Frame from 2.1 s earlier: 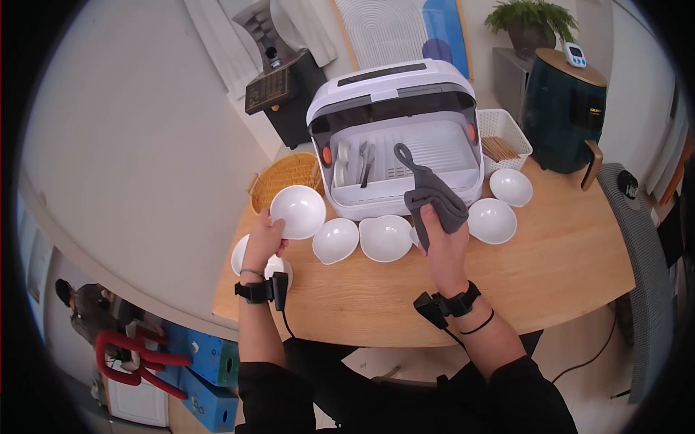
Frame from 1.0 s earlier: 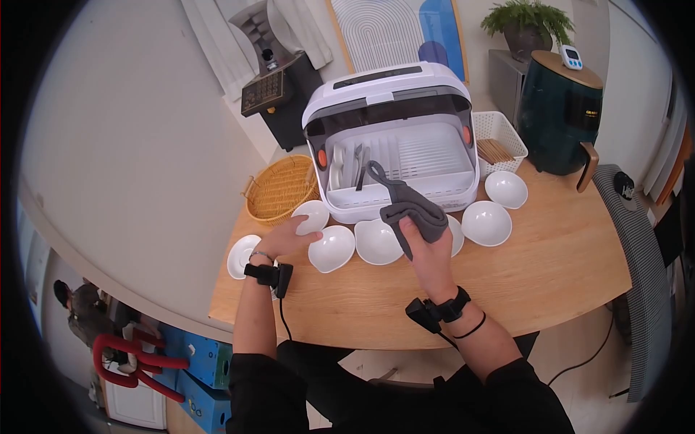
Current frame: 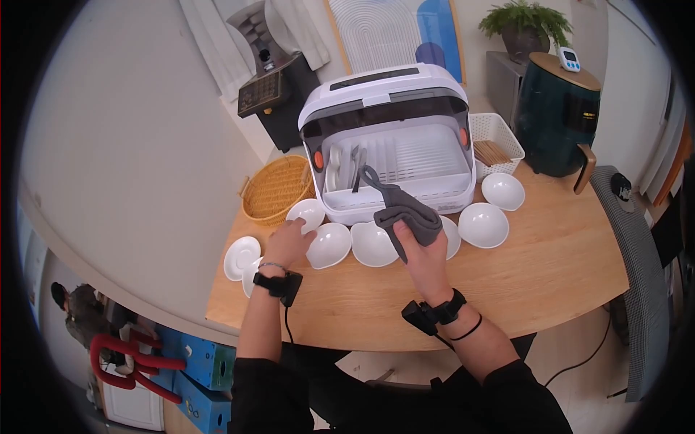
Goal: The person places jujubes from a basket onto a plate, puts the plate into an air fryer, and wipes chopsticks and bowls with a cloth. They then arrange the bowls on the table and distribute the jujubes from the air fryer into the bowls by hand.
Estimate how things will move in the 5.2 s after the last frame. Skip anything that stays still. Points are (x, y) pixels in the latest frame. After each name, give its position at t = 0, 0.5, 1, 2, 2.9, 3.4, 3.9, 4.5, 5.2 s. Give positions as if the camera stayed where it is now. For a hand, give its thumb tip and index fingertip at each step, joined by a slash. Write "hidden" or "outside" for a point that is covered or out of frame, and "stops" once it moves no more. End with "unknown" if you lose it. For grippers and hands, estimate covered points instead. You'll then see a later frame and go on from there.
gray cloth: (407, 216) (394, 225) (440, 280) (425, 284) (448, 281) (448, 302) (439, 301) (435, 301) (442, 288)
small white squarish bowl: (252, 277) (267, 276) (260, 280) (407, 281) (419, 304) (423, 315) hidden hidden (399, 317)
left hand: (313, 234)/(302, 225) (274, 278)/(254, 267) (277, 284)/(245, 261) (412, 317)/(427, 274) (403, 304)/(408, 276) (411, 311)/(429, 291) (410, 319)/(425, 305) (408, 322)/(421, 307) (392, 315)/(400, 297)
right hand: (396, 223)/(402, 211) (386, 233)/(385, 221) (429, 290)/(430, 276) (408, 289)/(407, 278) (432, 302)/(441, 271) (420, 313)/(424, 285) (421, 310)/(422, 283) (424, 311)/(422, 284) (428, 306)/(430, 275)

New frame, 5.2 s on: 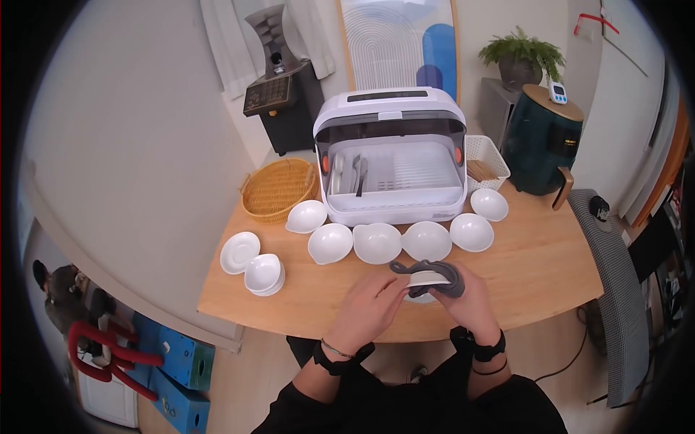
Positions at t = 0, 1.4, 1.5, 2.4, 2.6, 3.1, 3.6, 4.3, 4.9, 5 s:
gray cloth: (443, 277) (535, 251) (530, 247) (526, 232) (512, 242) (439, 286) (436, 286) (422, 293) (436, 279) (438, 275)
small white squarish bowl: (426, 284) (520, 255) (517, 253) (511, 236) (522, 232) stops
small white squarish bowl: (263, 272) (263, 272) (263, 272) (259, 272) (268, 254) (425, 257) (425, 293) (418, 297) (426, 284) (428, 280)
left hand: (401, 299)/(411, 281) (326, 272)/(326, 263) (291, 270)/(289, 261) (244, 276)/(238, 275) (254, 268)/(246, 264) (399, 270)/(383, 261) (402, 301)/(414, 271) (406, 302)/(412, 284) (415, 292)/(416, 280) (410, 292)/(410, 281)
right hand: (431, 293)/(434, 266) (530, 255)/(536, 246) (528, 251)/(531, 242) (521, 235)/(522, 232) (508, 245)/(507, 242) (433, 288)/(428, 271) (429, 293)/(428, 273) (418, 300)/(418, 281) (427, 290)/(429, 271) (432, 287)/(435, 268)

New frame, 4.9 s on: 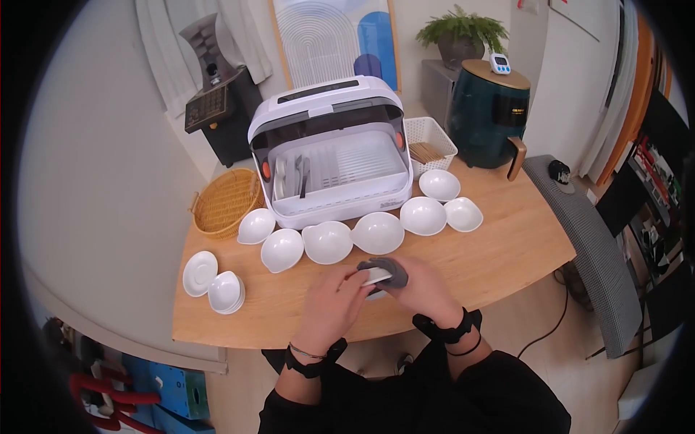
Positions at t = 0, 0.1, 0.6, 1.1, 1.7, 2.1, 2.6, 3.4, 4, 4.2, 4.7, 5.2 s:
gray cloth: (389, 271) (391, 267) (392, 267) (389, 268) (394, 262) (474, 233) (491, 232) (483, 236) (461, 239) (442, 253) (385, 271) (381, 285)
small white squarish bowl: (376, 280) (377, 276) (378, 276) (374, 276) (385, 287) (419, 282) (425, 256) stops
small white squarish bowl: (226, 292) (226, 292) (226, 292) (226, 292) (226, 292) (226, 292) (226, 292) (226, 292) (225, 290) (226, 291) (281, 269) (380, 273)
left hand: (368, 289)/(365, 277) (363, 289)/(360, 278) (366, 289)/(363, 281) (359, 288)/(357, 281) (360, 282)/(357, 278) (398, 281)/(399, 282) (405, 271)/(403, 266) (297, 272)/(293, 259) (214, 302)/(209, 309) (212, 298)/(209, 308) (260, 285)/(254, 293) (355, 293)/(347, 270)
right hand: (382, 284)/(381, 264) (386, 280)/(387, 260) (389, 282)/(388, 259) (384, 281)/(387, 256) (392, 271)/(399, 248) (464, 239)/(472, 223) (484, 237)/(486, 226) (478, 239)/(479, 226) (455, 242)/(452, 231) (434, 257)/(435, 242) (381, 284)/(378, 261) (369, 291)/(362, 282)

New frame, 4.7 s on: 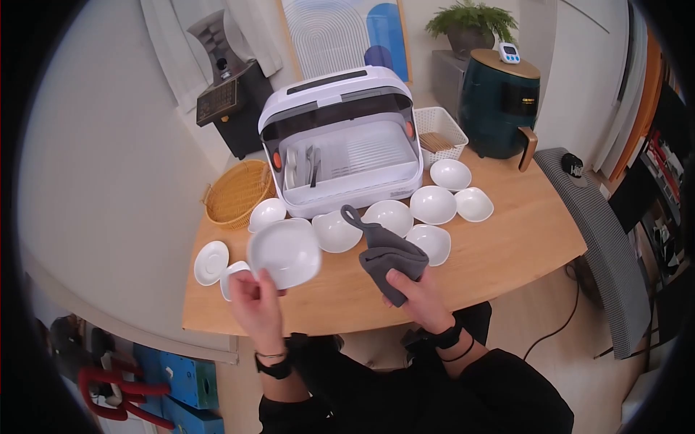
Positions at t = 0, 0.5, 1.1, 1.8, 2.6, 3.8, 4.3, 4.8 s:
gray cloth: (392, 258) (388, 273) (391, 276) (398, 271) (404, 264) (401, 267) stops
small white squarish bowl: (285, 253) (382, 256) (374, 266) (368, 270) (373, 265) (370, 270) stops
left hand: (267, 271)/(261, 280) (361, 280)/(354, 257) (359, 287)/(350, 268) (362, 286)/(364, 297) (363, 287)/(365, 299) (354, 284)/(353, 289) stops
right hand: (387, 272)/(385, 248) (375, 278)/(369, 270) (376, 279)/(371, 269) (375, 279)/(380, 254) (385, 270)/(383, 255) (386, 271)/(383, 260) (385, 273)/(384, 255) (383, 272)/(380, 261)

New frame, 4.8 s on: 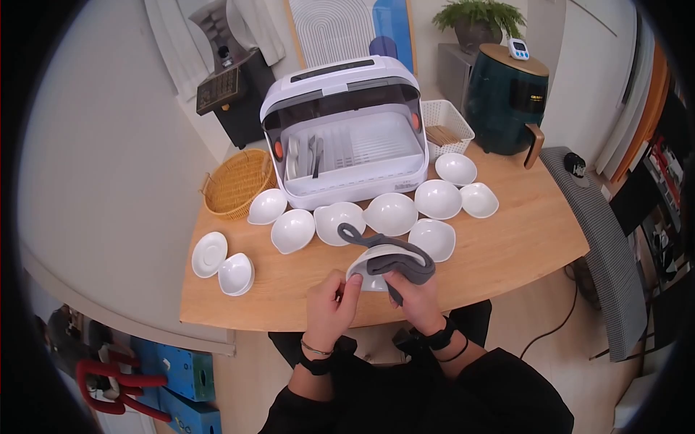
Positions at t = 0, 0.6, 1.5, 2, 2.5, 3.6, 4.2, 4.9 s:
gray cloth: (403, 263) (444, 236) (434, 239) (434, 241) (437, 242) (396, 253) (399, 264) (401, 267)
small white squarish bowl: (376, 266) (362, 266) (368, 264) (372, 259) (359, 252) stops
small white squarish bowl: (236, 273) (236, 273) (236, 273) (236, 273) (236, 273) (272, 255) (369, 270) (372, 275)
left hand: (359, 276)/(355, 285) (342, 275)/(343, 293) (369, 283)/(358, 281) (391, 282)/(389, 277) (318, 278)/(313, 269) (256, 268)/(247, 272) (359, 284)/(350, 288) (382, 293)/(383, 306)
right hand: (388, 268)/(386, 256) (431, 242)/(434, 226) (425, 246)/(422, 231) (426, 248)/(424, 236) (429, 248)/(427, 232) (390, 263)/(386, 247) (385, 270)/(385, 253) (389, 268)/(385, 257)

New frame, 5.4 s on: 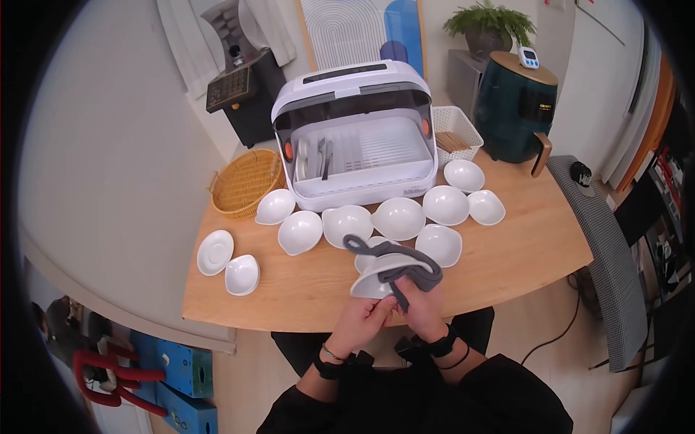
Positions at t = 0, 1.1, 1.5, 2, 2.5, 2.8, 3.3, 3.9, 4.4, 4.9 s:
gray cloth: (413, 271) (413, 271) (405, 276) (405, 274) (443, 244) (432, 252) (433, 253) (424, 258) (407, 276) (414, 283)
small white squarish bowl: (380, 277) (380, 278) (378, 278) (374, 278) (322, 275) (321, 273) (319, 266) stops
small white squarish bowl: (242, 275) (242, 275) (242, 275) (242, 275) (242, 275) (242, 275) (242, 275) (238, 276) (300, 288) (381, 290)
left hand: (391, 297)/(392, 305) (382, 302)/(383, 296) (385, 299)/(384, 300) (385, 299)/(388, 302) (312, 290)/(315, 302) (312, 286)/(314, 303) (284, 276)/(285, 296) (224, 278)/(222, 289) (309, 289)/(296, 283) (363, 301)/(361, 293)
right hand: (401, 272)/(399, 259) (396, 276)/(393, 264) (394, 276)/(388, 266) (395, 272)/(389, 268) (434, 253)/(428, 238) (427, 258)/(422, 248) (427, 260)/(422, 250) (419, 266)/(413, 252) (399, 288)/(395, 263) (387, 302)/(398, 266)

